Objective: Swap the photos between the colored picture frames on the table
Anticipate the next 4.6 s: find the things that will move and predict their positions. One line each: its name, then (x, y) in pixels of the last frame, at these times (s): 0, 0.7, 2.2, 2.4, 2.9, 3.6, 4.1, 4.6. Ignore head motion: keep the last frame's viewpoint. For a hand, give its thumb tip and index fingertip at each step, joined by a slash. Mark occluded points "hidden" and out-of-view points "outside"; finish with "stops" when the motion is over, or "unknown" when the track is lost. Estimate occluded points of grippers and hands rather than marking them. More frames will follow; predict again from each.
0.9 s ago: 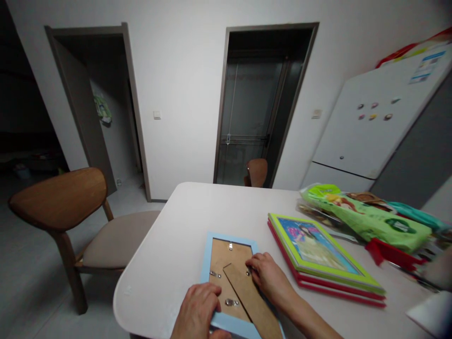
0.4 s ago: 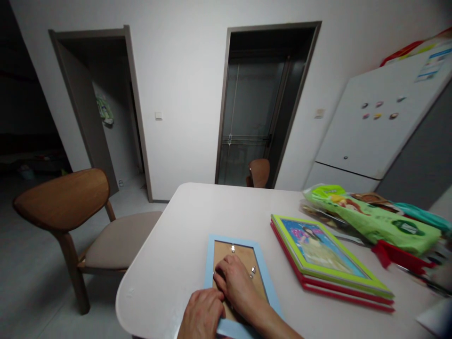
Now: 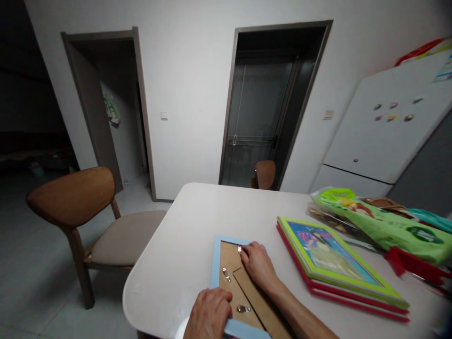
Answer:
light blue picture frame: (244, 284) (246, 284) (257, 282) (262, 281) (252, 283) (254, 280) (256, 285) (253, 280)
brown backing board with stand: (242, 282) (245, 283) (189, 280) (180, 276) stops
pink portrait photo with cream back: hidden hidden (258, 281) (261, 275) (213, 270) (207, 261) (262, 288) (257, 277)
left hand: outside/(232, 320) outside/(234, 316) (185, 266)/(181, 247) (273, 326)/(256, 271) (191, 280)/(191, 263) (209, 294)/(215, 263) (228, 291)/(223, 265) (236, 319)/(241, 295)
right hand: (239, 251)/(236, 253) (240, 253)/(236, 251) (280, 275)/(271, 267) (279, 271)/(270, 264) (282, 280)/(281, 266) (220, 258)/(216, 245) (272, 274)/(261, 256) (268, 263)/(261, 247)

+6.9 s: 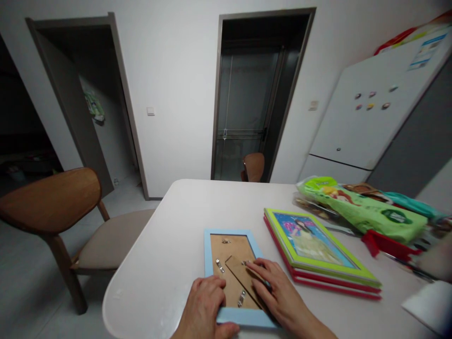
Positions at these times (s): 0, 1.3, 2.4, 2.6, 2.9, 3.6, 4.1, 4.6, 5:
light blue picture frame: (235, 271) (236, 272) (234, 273) (235, 271) (236, 273) (317, 229) (315, 235) (233, 207) (227, 208)
pink portrait photo with cream back: hidden hidden hidden hidden hidden (317, 228) (315, 234) (233, 206) (227, 207)
lime green picture frame: (311, 241) (311, 241) (311, 241) (311, 241) (311, 241) (311, 241) (311, 241) (233, 222) (228, 210)
red picture frame: (316, 275) (316, 275) (316, 275) (316, 275) (316, 275) (316, 275) (316, 275) (234, 232) (229, 235)
red picture frame: (317, 283) (317, 283) (317, 283) (317, 283) (317, 283) (317, 283) (317, 283) (235, 237) (228, 244)
left hand: (238, 331)/(228, 308) (237, 335)/(229, 300) (233, 332)/(227, 307) (230, 332)/(225, 309) (235, 337)/(232, 306) (304, 251)/(279, 231) (307, 277)/(294, 246) unknown
right hand: (254, 278)/(245, 265) (216, 271)/(217, 282) (230, 260)/(230, 268) (246, 321)/(235, 319) (260, 292)/(251, 277) (339, 223)/(324, 215) (354, 248)/(344, 254) (253, 215)/(252, 212) (253, 213)/(263, 192)

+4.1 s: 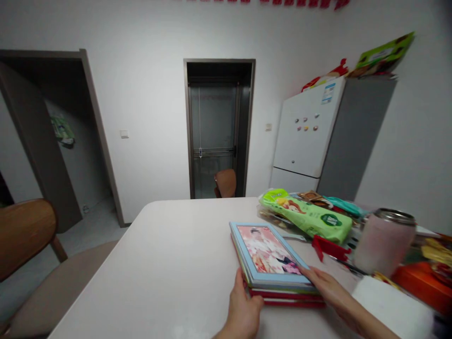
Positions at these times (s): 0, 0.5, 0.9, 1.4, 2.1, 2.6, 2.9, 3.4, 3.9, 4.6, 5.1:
light blue picture frame: (266, 250) (195, 230) (177, 236) (177, 236) (186, 243) outside outside outside (184, 338) (183, 337) outside
brown backing board with stand: hidden hidden hidden hidden hidden outside outside outside (181, 332) (175, 336) (176, 333)
pink portrait photo with cream back: (266, 250) (195, 229) (177, 235) (177, 235) (185, 241) hidden hidden hidden hidden hidden hidden
lime green picture frame: (272, 287) (193, 248) (188, 235) stops
red picture frame: (279, 295) (198, 258) (178, 266) stops
red picture frame: (280, 303) (196, 264) (163, 281) stops
right hand: (295, 259)/(291, 266) (211, 238)/(212, 234) (197, 240)/(210, 215) (184, 246)/(177, 246) (187, 270)/(182, 262) outside/(223, 308) outside/(210, 314) (218, 321)/(210, 309) outside outside outside/(182, 325)

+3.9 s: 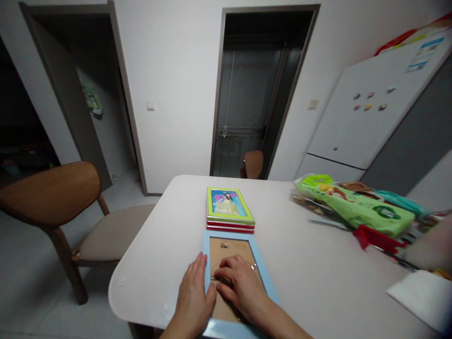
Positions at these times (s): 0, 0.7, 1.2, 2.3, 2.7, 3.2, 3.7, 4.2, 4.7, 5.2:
light blue picture frame: (237, 281) (236, 279) (240, 288) (255, 286) (255, 283) (252, 285) (259, 286) (259, 286) (259, 286) (250, 283)
brown backing board with stand: (235, 275) (234, 277) (238, 273) (169, 274) stops
pink portrait photo with cream back: hidden hidden hidden (252, 278) (210, 270) (211, 277) (218, 244) (267, 284) (259, 282) (252, 282)
left hand: (208, 284)/(206, 257) (207, 285)/(206, 257) (218, 271)/(212, 258) (293, 333)/(284, 282) (188, 283)/(184, 266) (189, 300)/(192, 280) (211, 277)/(216, 255) (237, 317)/(235, 280) (242, 333)/(244, 293) outside/(245, 295)
right hand: (222, 280)/(217, 279) (241, 313)/(232, 304) (245, 287)/(235, 271) (273, 264)/(275, 240) (284, 271)/(281, 252) (271, 270)/(267, 257) (237, 253)/(235, 240) (278, 266)/(268, 247) (272, 263)/(261, 246) (267, 263)/(260, 252)

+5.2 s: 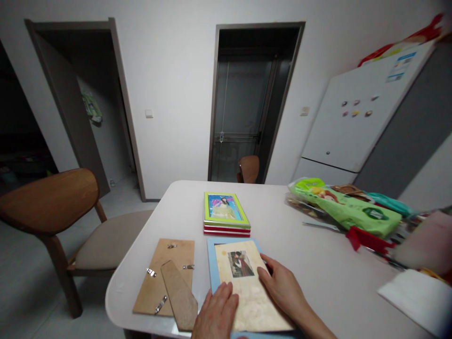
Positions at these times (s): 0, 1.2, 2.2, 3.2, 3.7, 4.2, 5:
light blue picture frame: (244, 284) (241, 283) (242, 281) (240, 280) (239, 280) (238, 280) (237, 277)
brown backing board with stand: (167, 277) (167, 277) (243, 279) (239, 279) (237, 274) (236, 273) (235, 271)
left hand: outside/(240, 297) (211, 338)/(213, 287) (247, 330)/(240, 297) outside/(235, 315) outside/(232, 321) outside/(230, 317) (227, 312)/(228, 317)
right hand: (261, 265)/(255, 255) (243, 274)/(238, 263) (273, 308)/(256, 288) (262, 275)/(254, 274) (220, 281)/(214, 287) (220, 279)/(214, 284) (221, 278)/(216, 280)

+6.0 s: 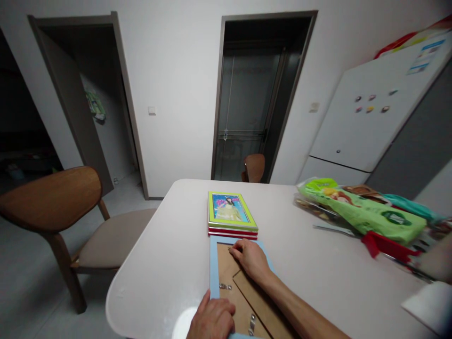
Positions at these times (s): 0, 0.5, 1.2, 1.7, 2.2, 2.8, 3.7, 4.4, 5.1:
light blue picture frame: (245, 287) (246, 289) (248, 289) (284, 272) (330, 265) stops
brown backing board with stand: (242, 286) (245, 288) (247, 285) (274, 268) hidden hidden hidden hidden hidden
lime green picture frame: (231, 209) (231, 209) (231, 209) (231, 209) (231, 209) (231, 208) (257, 308) (243, 298) (239, 294)
left hand: (233, 326)/(235, 331) (240, 337)/(235, 330) outside/(242, 333) outside/(282, 316) (324, 310)/(322, 280) (233, 248)/(225, 242) outside (216, 297)/(211, 266) (209, 296)/(208, 266)
right hand: (234, 247)/(234, 252) (237, 244)/(238, 250) outside/(251, 333) (286, 291)/(260, 290) (355, 264)/(343, 255) (242, 232)/(237, 219) (293, 301)/(281, 270) (267, 288)/(256, 279) (232, 257)/(227, 258)

